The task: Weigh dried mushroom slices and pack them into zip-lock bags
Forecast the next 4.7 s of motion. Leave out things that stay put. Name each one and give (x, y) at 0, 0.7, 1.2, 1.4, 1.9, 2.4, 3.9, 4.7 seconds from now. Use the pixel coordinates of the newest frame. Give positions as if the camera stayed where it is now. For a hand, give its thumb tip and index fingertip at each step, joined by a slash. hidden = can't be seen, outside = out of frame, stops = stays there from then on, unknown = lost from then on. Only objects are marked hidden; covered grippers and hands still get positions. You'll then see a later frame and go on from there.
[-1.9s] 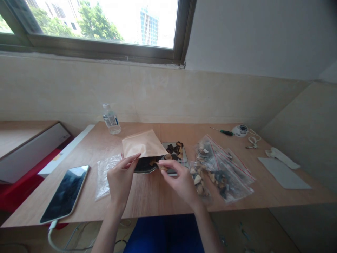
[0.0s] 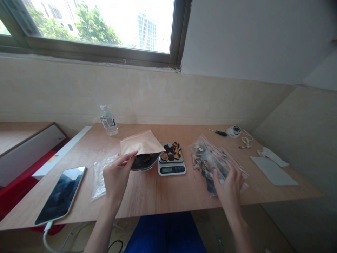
kraft paper pouch with red label: (142, 148) (145, 149) (145, 151) (144, 150) (139, 143) (135, 141) (140, 150) (138, 136)
left hand: (134, 157)/(136, 153) (140, 157)/(141, 153) (142, 160)/(144, 156) (140, 160)/(142, 156) (127, 149)/(126, 146) (123, 145)/(122, 142) (135, 161)/(137, 156) (130, 126)/(117, 114)
right hand: (216, 170)/(224, 160) (168, 179)/(156, 171) (149, 165)/(142, 165) (153, 170)/(145, 168) (171, 149)/(167, 145) (165, 143)/(161, 143) unknown

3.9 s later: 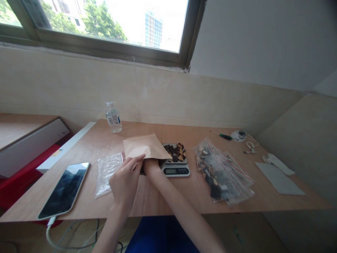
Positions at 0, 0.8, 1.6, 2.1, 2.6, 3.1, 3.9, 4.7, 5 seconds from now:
kraft paper pouch with red label: (145, 149) (145, 135) stops
clear zip-lock bag: (108, 173) (108, 173) (111, 172) (132, 172) (155, 174) (159, 167) (164, 167) (156, 168) (155, 169)
left hand: (140, 160)/(143, 155) (137, 125)/(125, 112) (128, 168)/(121, 165) (137, 179)/(135, 181) (143, 175)/(141, 179) (156, 165)/(154, 170) (161, 163)/(159, 168) (150, 165)/(150, 172) (149, 166)/(148, 173)

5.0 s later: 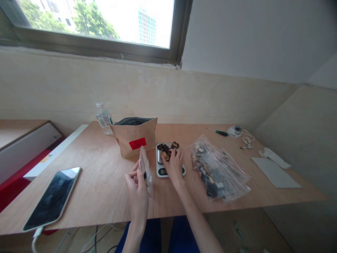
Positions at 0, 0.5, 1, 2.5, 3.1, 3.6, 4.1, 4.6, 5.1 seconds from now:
handful of dried mushroom slices: (167, 155) (173, 154) (159, 157) (152, 163) hidden hidden hidden hidden hidden
few dried mushroom slices: (167, 148) (167, 148) (167, 148) (167, 148) (166, 150) (160, 155) (146, 166) hidden hidden
dark dried mushroom slice: (160, 147) (160, 147) (160, 147) (160, 147) (160, 147) (160, 147) (160, 147) (158, 149) (147, 156)
left hand: (140, 168)/(140, 175) (143, 168)/(142, 174) (147, 167)/(148, 171) (142, 168)/(142, 174) (137, 170)/(136, 176) (140, 169)/(140, 174) (138, 167)/(138, 172) (134, 168)/(134, 173) (135, 169)/(135, 173)
right hand: (164, 155)/(169, 150) (175, 154)/(172, 152) (157, 159)/(154, 156) (156, 164)/(155, 159) (164, 153)/(164, 148) (158, 154)/(155, 149) (144, 164)/(141, 159) (158, 151)/(155, 144) (148, 150)/(145, 151)

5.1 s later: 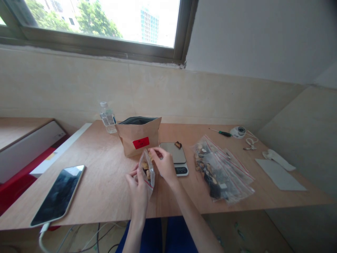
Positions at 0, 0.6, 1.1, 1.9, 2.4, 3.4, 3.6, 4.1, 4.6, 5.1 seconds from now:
clear zip-lock bag: (147, 171) (146, 172) (146, 172) (156, 186) (165, 180) stops
left hand: (139, 168)/(138, 173) (136, 169)/(136, 174) (136, 168)/(136, 173) (146, 168)/(145, 164) (150, 168)/(153, 168) (150, 169)/(151, 168) (150, 169)/(152, 168) (154, 170)/(154, 168) (154, 170)/(154, 170) (157, 172)/(157, 171)
right hand: (152, 150)/(149, 150) (176, 146)/(173, 146) (155, 165)/(150, 159) (168, 180)/(165, 167) (181, 169)/(178, 169) (185, 169)/(181, 170) (185, 169)/(181, 170) (181, 169)/(178, 168) (181, 169)/(178, 169) (177, 172)/(176, 171)

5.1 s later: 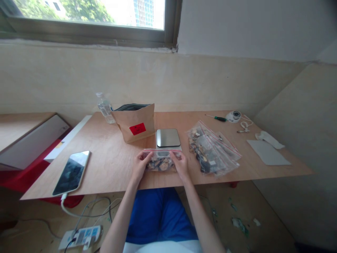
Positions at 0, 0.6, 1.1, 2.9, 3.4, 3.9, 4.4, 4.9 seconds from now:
clear zip-lock bag: (161, 160) (160, 163) (160, 166) (163, 166) (213, 158) (202, 154) (201, 159) (203, 159)
left hand: (153, 154)/(153, 154) (153, 157)/(153, 154) (155, 160)/(156, 158) (144, 155)/(158, 161) (153, 154)/(160, 157) (151, 154)/(157, 157) (147, 155)/(151, 156) (132, 139)/(110, 132)
right hand: (171, 153)/(170, 152) (168, 157)/(167, 156) (165, 159)/(164, 159) (182, 154)/(179, 166) (228, 163)/(226, 160) (200, 154)/(204, 150) (210, 156)/(210, 157) (211, 156)/(211, 157)

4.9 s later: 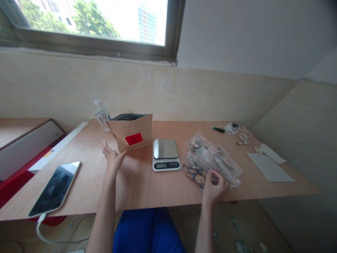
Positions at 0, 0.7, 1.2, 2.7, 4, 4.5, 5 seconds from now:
kraft paper pouch with red label: (131, 132) (135, 134) (144, 136) (140, 136) stops
clear zip-lock bag: (203, 174) (202, 174) (202, 174) (188, 167) (150, 165) (151, 167) (169, 171)
left hand: (128, 149)/(106, 141) (131, 152)/(127, 147) (137, 149)/(133, 139) (141, 169)/(145, 169) (154, 171)/(153, 180) (156, 176)/(153, 186) (153, 172)/(159, 174)
right hand: (212, 171)/(212, 171) (212, 171)/(214, 170) (212, 171)/(217, 171) (195, 168)/(191, 163) (158, 175)/(156, 179) (166, 173)/(167, 177) (187, 168)/(187, 169)

